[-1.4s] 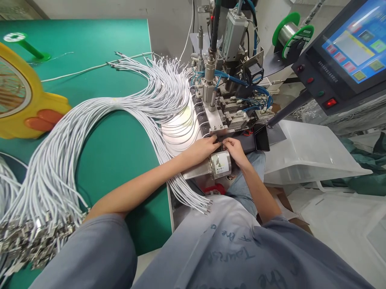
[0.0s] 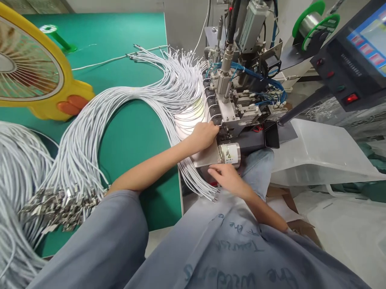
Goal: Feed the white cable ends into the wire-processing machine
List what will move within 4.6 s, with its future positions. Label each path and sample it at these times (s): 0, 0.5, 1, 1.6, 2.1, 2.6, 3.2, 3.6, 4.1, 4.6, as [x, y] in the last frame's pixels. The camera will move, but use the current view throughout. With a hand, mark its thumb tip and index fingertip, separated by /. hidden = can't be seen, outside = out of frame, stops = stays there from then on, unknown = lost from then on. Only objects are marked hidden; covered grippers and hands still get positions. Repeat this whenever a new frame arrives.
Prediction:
white cable: hidden [198, 169] [242, 149] [241, 141] [240, 143] [241, 142] [240, 142] [240, 143] [240, 143] [237, 142]
left hand: [211, 132]/[212, 133] [226, 139]/[224, 142] [241, 148]/[244, 145] [239, 142]/[238, 147] [238, 143]/[238, 149] [242, 145]/[240, 150] [240, 145]/[238, 150] [239, 143]/[239, 149] [242, 146]/[237, 150] [237, 144]/[235, 146]
right hand: [211, 168]/[208, 171] [205, 174]/[201, 176] [238, 150]/[240, 149] [241, 142]/[236, 140] [241, 142]/[238, 143] [241, 142]/[238, 144] [241, 141]/[239, 144] [241, 141]/[239, 144] [241, 140]/[237, 142] [241, 137]/[237, 142]

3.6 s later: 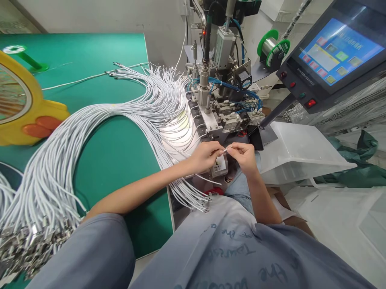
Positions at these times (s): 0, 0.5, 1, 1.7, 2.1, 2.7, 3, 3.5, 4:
white cable: [224, 151] [224, 152] [222, 151] [215, 142] [215, 142] [215, 142] [215, 143] [210, 143] [203, 137]
left hand: [224, 151]/[225, 156] [227, 153]/[224, 158] [223, 152]/[222, 154] [208, 147]/[214, 145] [207, 148]/[214, 145] [208, 148]/[213, 146] [208, 147]/[213, 146] [199, 146]/[201, 150] [229, 159]/[227, 161]
right hand: [226, 149]/[225, 152] [226, 148]/[222, 150] [226, 145]/[223, 150] [219, 142]/[218, 144] [219, 141]/[218, 144] [218, 141]/[218, 145] [217, 140]/[220, 146] [227, 143]/[226, 149] [219, 172]/[219, 173]

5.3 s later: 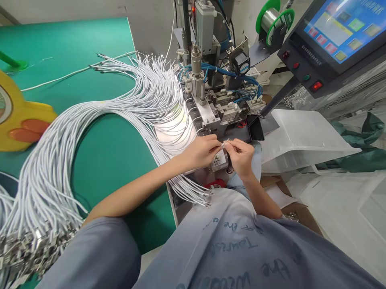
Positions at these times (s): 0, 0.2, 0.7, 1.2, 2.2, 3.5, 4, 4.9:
white cable: [222, 144] [221, 144] [214, 137] [213, 136] [211, 138] [196, 135] hidden hidden
white cable: hidden hidden hidden hidden hidden [213, 171] [222, 141] [218, 141]
left hand: [220, 147]/[218, 151] [214, 144]/[214, 148] [208, 141]/[208, 146] [207, 140]/[212, 140] [198, 141]/[198, 146] [226, 152]/[225, 152] [220, 142]/[224, 144] [210, 142]/[213, 147]
right hand: [225, 143]/[222, 149] [224, 143]/[226, 152] [222, 138]/[219, 139] [217, 136]/[217, 139] [216, 133]/[220, 139] [207, 171]/[205, 174] [227, 139]/[223, 139] [220, 141]/[219, 149]

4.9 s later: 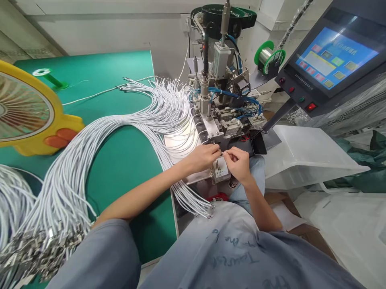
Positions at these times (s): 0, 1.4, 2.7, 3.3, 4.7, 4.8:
white cable: [222, 153] [217, 148] [202, 138] hidden hidden hidden
white cable: hidden hidden [192, 187] [225, 155] [223, 153] [223, 152]
left hand: [215, 154]/[217, 158] [210, 153]/[215, 152] [208, 150]/[206, 154] [223, 155]/[224, 159] [215, 153]/[217, 156] [217, 154]/[220, 157]
right hand: [224, 153]/[223, 160] [219, 147]/[220, 151] [200, 190]/[200, 195] [229, 153]/[231, 144] [225, 152]/[225, 158] [225, 151]/[225, 156]

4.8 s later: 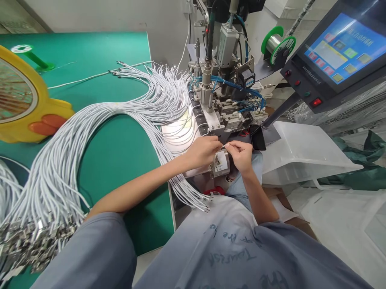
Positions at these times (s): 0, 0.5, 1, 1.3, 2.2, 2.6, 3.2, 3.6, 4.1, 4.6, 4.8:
white cable: [223, 145] [218, 142] [217, 142] [217, 142] [212, 144] [201, 133] [201, 138] hidden hidden hidden hidden
white cable: hidden hidden hidden hidden hidden [189, 183] [211, 180] [227, 147] [226, 145] [224, 145] [222, 145]
left hand: [216, 147]/[219, 151] [210, 145]/[213, 146] [210, 146]/[216, 145] [210, 146]/[215, 145] [200, 145]/[201, 149] [201, 141]/[201, 144] [232, 162]/[231, 165] [224, 147]/[227, 150] [222, 148]/[226, 151] [216, 146]/[216, 152] [215, 145]/[218, 149]
right hand: [225, 145]/[225, 150] [225, 141]/[222, 142] [221, 142]/[220, 144] [220, 141]/[221, 145] [232, 139]/[231, 145] [191, 186]/[190, 192] [209, 175]/[205, 173] [229, 146]/[229, 144] [228, 146]/[226, 148] [225, 145]/[225, 151] [224, 144]/[225, 150]

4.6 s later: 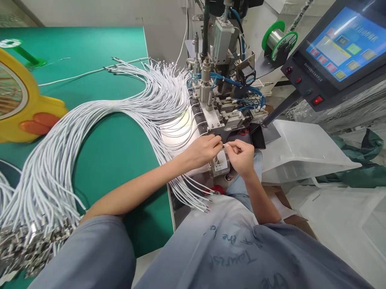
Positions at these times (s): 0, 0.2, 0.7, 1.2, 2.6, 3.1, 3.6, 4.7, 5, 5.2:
white cable: [224, 144] [222, 144] [217, 140] [217, 141] [216, 140] [214, 142] [200, 131] [203, 134] stops
left hand: [216, 145]/[216, 151] [215, 145]/[218, 149] [211, 144]/[211, 147] [210, 145]/[216, 144] [212, 145]/[215, 144] [207, 146]/[209, 148] [199, 141]/[201, 144] [230, 155]/[232, 159] [225, 153]/[225, 157] [225, 153]/[223, 157]
right hand: [226, 145]/[225, 150] [225, 143]/[225, 149] [223, 140]/[220, 141] [220, 141]/[220, 143] [220, 140]/[220, 140] [218, 140]/[222, 145] [219, 160]/[218, 165] [233, 153]/[230, 153] [231, 152]/[227, 155] [230, 151]/[226, 154]

